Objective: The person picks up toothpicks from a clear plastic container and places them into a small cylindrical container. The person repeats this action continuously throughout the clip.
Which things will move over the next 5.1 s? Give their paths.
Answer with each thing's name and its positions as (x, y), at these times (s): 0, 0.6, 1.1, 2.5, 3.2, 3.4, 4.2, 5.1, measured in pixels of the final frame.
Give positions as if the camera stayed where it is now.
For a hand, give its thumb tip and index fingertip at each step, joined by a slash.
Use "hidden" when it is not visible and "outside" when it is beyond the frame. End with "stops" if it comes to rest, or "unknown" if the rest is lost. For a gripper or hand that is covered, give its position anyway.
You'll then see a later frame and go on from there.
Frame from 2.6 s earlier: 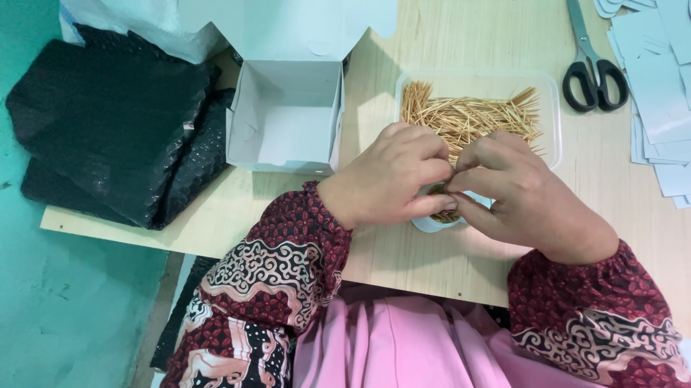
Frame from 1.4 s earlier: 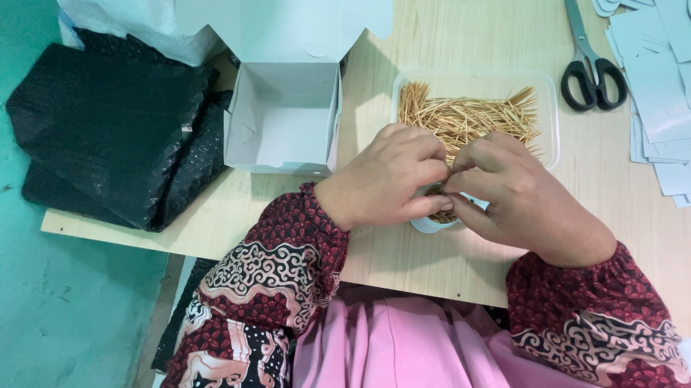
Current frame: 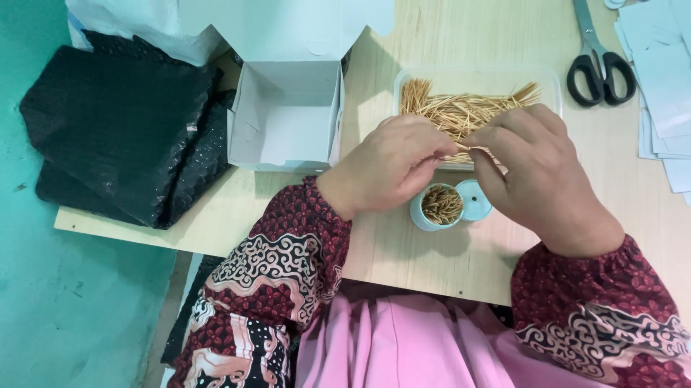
small bunch of toothpicks: hidden hidden hidden (445, 119) (483, 126) (485, 126) (502, 124) (509, 122)
left hand: (437, 157)/(455, 154) (438, 148)/(422, 155) (447, 137)/(433, 145) (457, 116)/(461, 118) (489, 127)/(482, 141) (489, 130)/(486, 140) (492, 138)/(498, 135) (498, 137)/(510, 130)
right hand: (477, 145)/(472, 141) (442, 162)/(467, 172) (465, 144)/(480, 157) (495, 126)/(522, 77) (443, 165)/(514, 84) (447, 159)/(509, 88) (490, 129)/(505, 104) (512, 121)/(518, 111)

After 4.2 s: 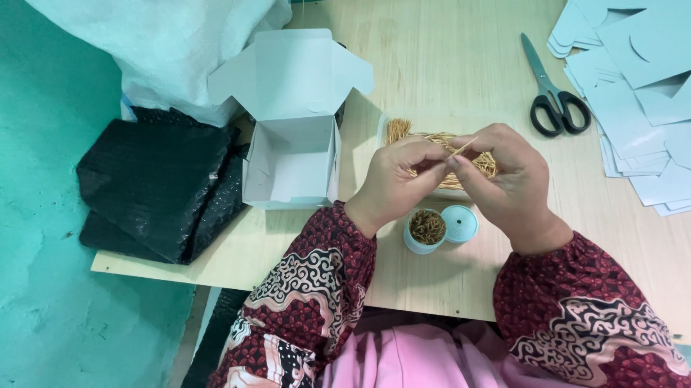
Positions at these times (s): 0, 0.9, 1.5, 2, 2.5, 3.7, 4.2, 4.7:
small bunch of toothpicks: (458, 152) (463, 151) (432, 219) (421, 217) hidden hidden hidden hidden
left hand: (451, 164)/(454, 161) (455, 163)/(463, 157) (422, 213)/(432, 216) (414, 199)/(419, 208) (426, 205)/(420, 219) (424, 205)/(421, 217) (412, 171)/(422, 177) (424, 143)/(427, 154)
right hand: (450, 157)/(458, 136) (466, 149)/(469, 141) (442, 217)/(441, 213) (424, 225)/(429, 222) (435, 216)/(437, 217) (453, 199)/(439, 209) (465, 160)/(462, 151) (439, 154)/(441, 157)

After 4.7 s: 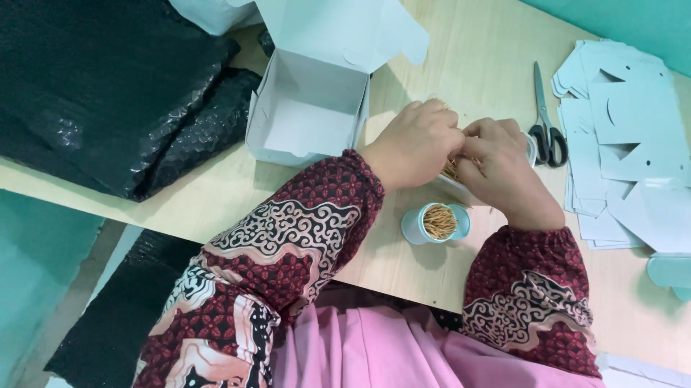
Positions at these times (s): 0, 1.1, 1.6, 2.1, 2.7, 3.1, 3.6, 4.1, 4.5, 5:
small bunch of toothpicks: hidden hidden (481, 155) (473, 165) (469, 170) (468, 170) (459, 176) stops
left hand: (447, 141)/(445, 153) (442, 152)/(447, 151) (461, 156)/(481, 109) (476, 179)/(485, 159) (474, 174)/(471, 176) (475, 175)/(473, 175) (474, 179)/(468, 177) (471, 179)/(468, 180) (472, 180)/(463, 178) (469, 181)/(457, 178)
right hand: (455, 156)/(453, 159) (448, 166)/(461, 169) (483, 156)/(483, 157) (478, 165)/(479, 164) (471, 170)/(472, 166) (471, 170)/(475, 167) (469, 174)/(474, 169) (469, 172)/(475, 169) (465, 173)/(472, 170) (463, 173)/(470, 172)

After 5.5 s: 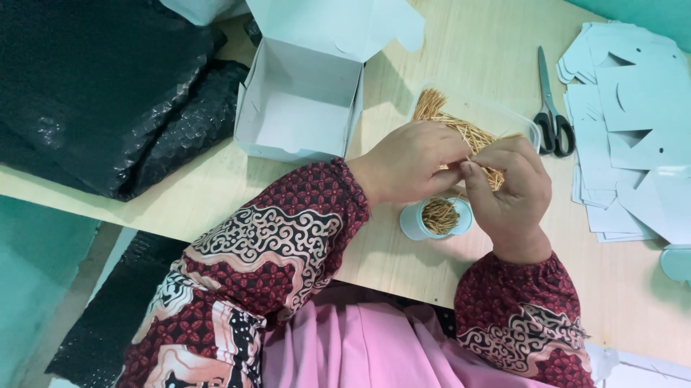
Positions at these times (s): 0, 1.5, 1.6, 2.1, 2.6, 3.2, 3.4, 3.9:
left hand: (468, 169)/(456, 168) (466, 165)/(469, 169) (468, 164)/(467, 170) (478, 171)/(481, 175) (481, 178)/(464, 186) (469, 166)/(471, 168) (464, 166)/(458, 171) (464, 165)/(465, 171)
right hand: (466, 161)/(474, 161) (474, 161)/(483, 159) (476, 158)/(485, 158) (482, 165)/(482, 164) (473, 170)/(477, 164) (459, 157)/(483, 132) (461, 160)/(471, 136) (458, 165)/(465, 139)

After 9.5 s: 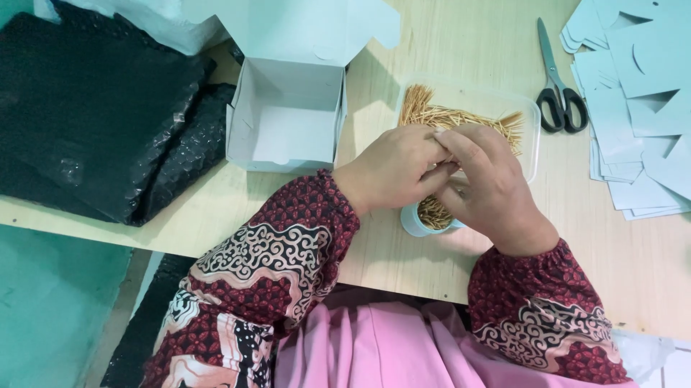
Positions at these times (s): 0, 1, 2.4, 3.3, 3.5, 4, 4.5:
small bunch of toothpicks: hidden hidden hidden hidden (444, 126) (487, 98) (472, 104)
left hand: (456, 168)/(445, 166) (455, 169)/(452, 161) (426, 142)/(427, 146) (427, 134)/(433, 143) (414, 129)/(439, 127) (481, 132)/(463, 132) (468, 111)/(469, 105)
right hand: (453, 161)/(437, 133) (451, 162)/(435, 136) (431, 151)/(447, 145) (435, 150)/(452, 151) (444, 134)/(452, 145) (488, 101)/(489, 109) (480, 101)/(478, 107)

